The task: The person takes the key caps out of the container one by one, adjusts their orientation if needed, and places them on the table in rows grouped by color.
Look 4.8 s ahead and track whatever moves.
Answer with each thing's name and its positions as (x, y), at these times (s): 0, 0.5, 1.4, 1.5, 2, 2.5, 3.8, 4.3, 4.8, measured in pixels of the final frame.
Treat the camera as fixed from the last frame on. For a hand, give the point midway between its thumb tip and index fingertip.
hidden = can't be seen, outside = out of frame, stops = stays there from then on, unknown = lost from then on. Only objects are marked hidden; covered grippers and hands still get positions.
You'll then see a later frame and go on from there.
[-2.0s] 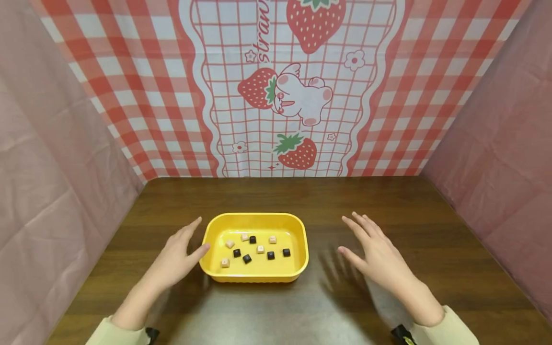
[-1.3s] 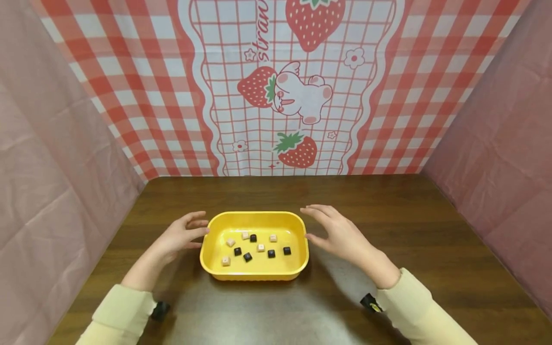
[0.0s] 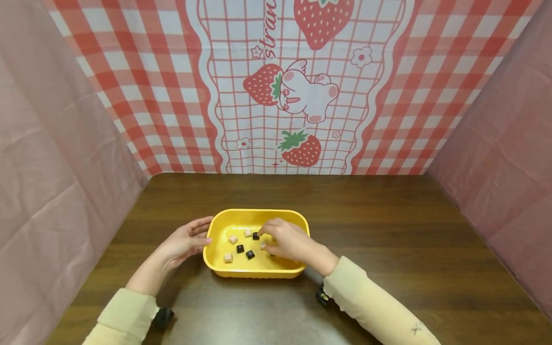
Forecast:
pink key cap: (263, 245) (262, 244) (263, 243) (265, 242) (277, 229) (299, 218) (325, 221) (325, 221) hidden
right hand: (266, 240) (266, 241) (269, 243) (269, 241) (282, 232) (303, 218) (329, 220) (329, 220) (325, 215)

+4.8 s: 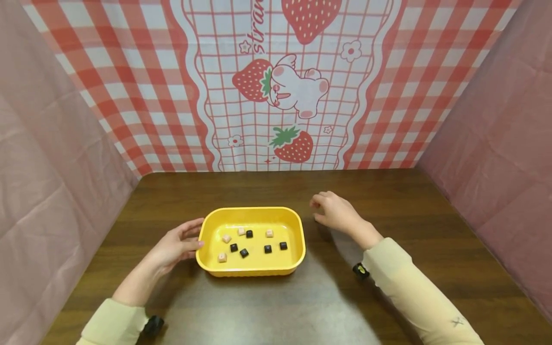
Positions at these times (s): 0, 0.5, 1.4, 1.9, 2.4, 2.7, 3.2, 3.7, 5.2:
pink key cap: (269, 233) (269, 233) (269, 233) (269, 233) (268, 232) (267, 230) (278, 222) (301, 212) (331, 218)
right hand: (318, 211) (299, 211) (275, 223) (273, 229) (275, 233) (274, 229) (283, 221) (307, 211) (337, 217)

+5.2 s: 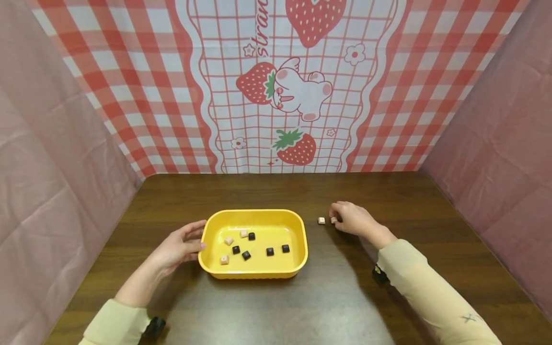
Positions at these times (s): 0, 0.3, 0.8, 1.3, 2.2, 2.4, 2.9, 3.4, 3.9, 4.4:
right hand: (339, 220) (339, 220) (332, 216) (317, 207) (272, 226) (263, 233) (251, 244) (238, 250) (231, 254) (229, 255)

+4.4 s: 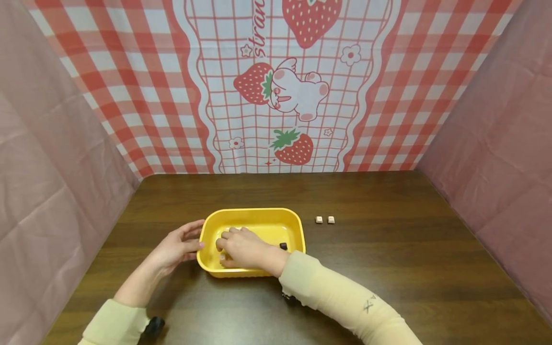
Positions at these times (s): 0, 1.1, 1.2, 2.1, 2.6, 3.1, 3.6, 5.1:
pink key cap: (223, 257) (230, 248) (233, 244) (259, 222) (282, 212) (304, 204) (324, 205) (348, 217)
right hand: (227, 255) (237, 248) (240, 244) (266, 224) (288, 212) (310, 206) (329, 206) (353, 218)

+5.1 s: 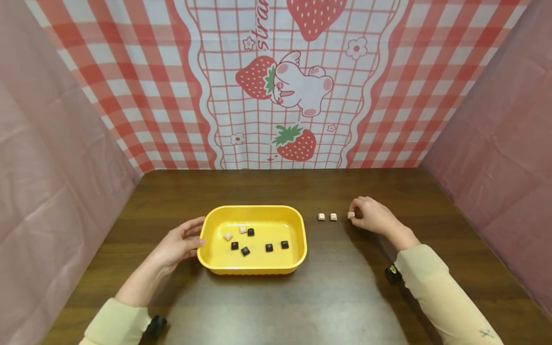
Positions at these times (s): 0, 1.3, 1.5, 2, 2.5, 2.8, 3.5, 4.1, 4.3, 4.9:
right hand: (356, 216) (346, 213) (340, 211) (325, 208) (306, 203) (291, 201) (257, 216) (246, 225) stops

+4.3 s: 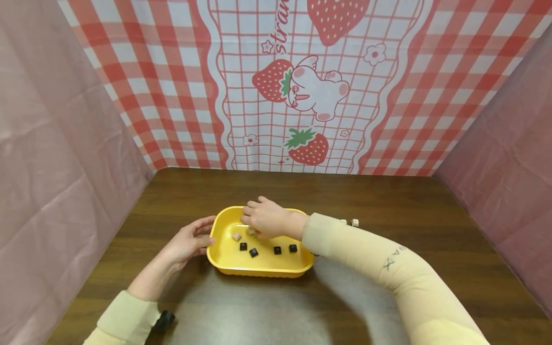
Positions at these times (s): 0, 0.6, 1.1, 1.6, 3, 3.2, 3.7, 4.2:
pink key cap: (251, 231) (252, 231) (252, 236) (256, 238) (305, 215) (314, 210) (340, 206) (361, 208)
right hand: (255, 226) (259, 228) (258, 233) (263, 233) (312, 211) (323, 210) (347, 206) (367, 208)

